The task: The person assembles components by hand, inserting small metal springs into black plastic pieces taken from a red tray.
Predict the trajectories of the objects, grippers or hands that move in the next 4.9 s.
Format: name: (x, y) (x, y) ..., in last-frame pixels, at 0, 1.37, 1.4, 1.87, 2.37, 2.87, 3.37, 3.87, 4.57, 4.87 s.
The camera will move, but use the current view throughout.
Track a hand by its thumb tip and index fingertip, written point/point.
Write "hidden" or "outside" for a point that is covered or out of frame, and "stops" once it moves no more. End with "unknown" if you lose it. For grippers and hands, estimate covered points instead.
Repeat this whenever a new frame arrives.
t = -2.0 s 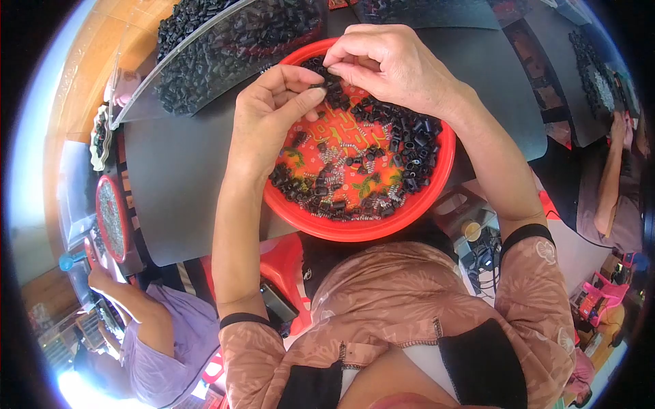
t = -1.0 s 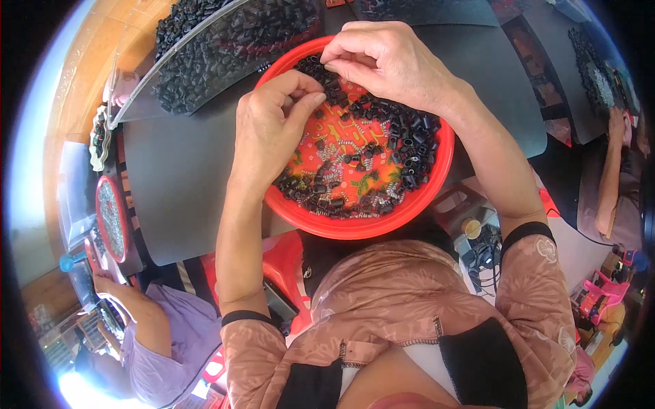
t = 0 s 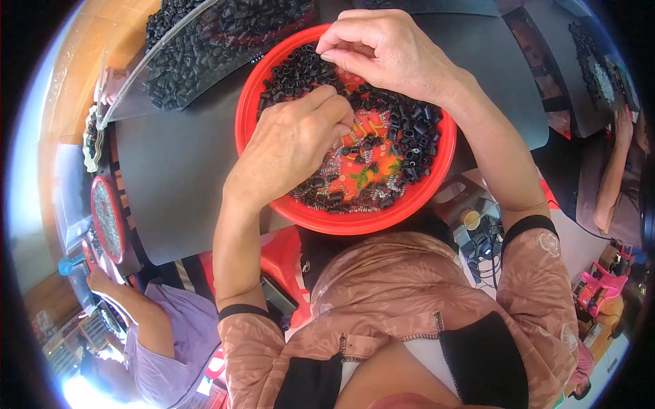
small metal spring: hidden (308, 59) (309, 52) (322, 16) (325, 8) (326, 9) (327, 9) (327, 9) (317, 29) (318, 24)
left hand: (340, 128)/(341, 115) (283, 58)/(283, 51) (276, 56)/(278, 51) (317, 129)/(310, 110) (309, 117)/(301, 105) (344, 81)/(341, 71) (353, 81)/(349, 65) (351, 79)/(345, 62) (305, 33)/(311, 23) (306, 33)/(312, 26)
right hand: (327, 52)/(328, 45) (321, 56)/(321, 49) (320, 50)/(322, 44) (331, 17)/(336, 16) (334, 7)/(337, 9) (337, 7)/(343, 6) (341, 7)/(347, 6) (337, 7)/(344, 5) (327, 28)/(326, 24) (330, 25)/(332, 23)

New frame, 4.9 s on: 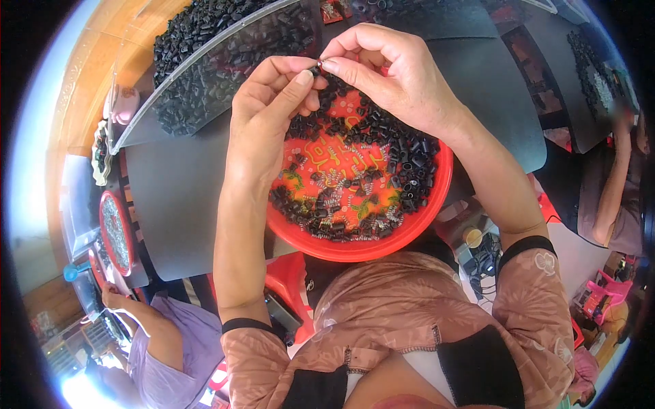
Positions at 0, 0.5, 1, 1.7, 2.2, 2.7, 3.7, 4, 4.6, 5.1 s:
small metal spring: (319, 64) (320, 64) (319, 69) (322, 73) hidden hidden hidden (332, 74) (335, 73) (338, 73)
black plastic piece: (314, 71) (316, 71) (314, 72) (319, 75) (319, 74) (319, 75) (323, 78) (332, 79) (351, 86) (338, 81)
left hand: (308, 74)/(315, 65) (309, 73)/(313, 65) (307, 72)/(312, 67) (313, 77)/(318, 71) (315, 75)/(316, 72) (312, 74)/(316, 72) (321, 81)/(317, 81) (328, 81)/(324, 82) (345, 89)/(339, 86) (331, 83)/(326, 71)
right hand: (331, 65)/(333, 62) (333, 68)/(335, 65) (332, 72)/(333, 67) (331, 74)/(333, 70) (332, 77)/(331, 71) (332, 75)/(328, 71) (334, 75)/(327, 74) (343, 76)/(333, 76) (362, 80)/(358, 90) (351, 64)/(340, 84)

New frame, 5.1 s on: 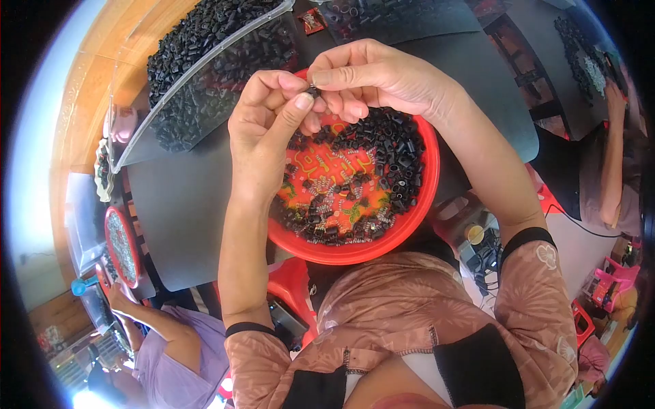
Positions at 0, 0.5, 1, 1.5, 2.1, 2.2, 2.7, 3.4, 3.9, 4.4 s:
small metal spring: (311, 85) (302, 83) (299, 81) (301, 70) (297, 83) (298, 85) (298, 85) hidden hidden hidden
black plastic piece: (312, 92) (299, 87) (296, 86) (295, 92) (298, 89) (299, 91) (295, 92) (284, 84) stops
left hand: (306, 95)/(301, 84) (290, 88)/(284, 71) (287, 87)/(290, 78) (281, 86)/(290, 86) (291, 86)/(298, 86) (289, 87)/(301, 86) (281, 86)/(289, 74) (275, 87)/(282, 73) (272, 87)/(284, 71) (275, 88)/(288, 72)
right hand: (321, 76)/(315, 95) (311, 83)/(296, 83) (309, 70)/(303, 67) (311, 66)/(302, 67) (306, 79)/(300, 79) (305, 83)/(300, 82) (307, 79)/(304, 78) (315, 77)/(310, 70) (348, 114)/(347, 107) (327, 105)/(331, 99)

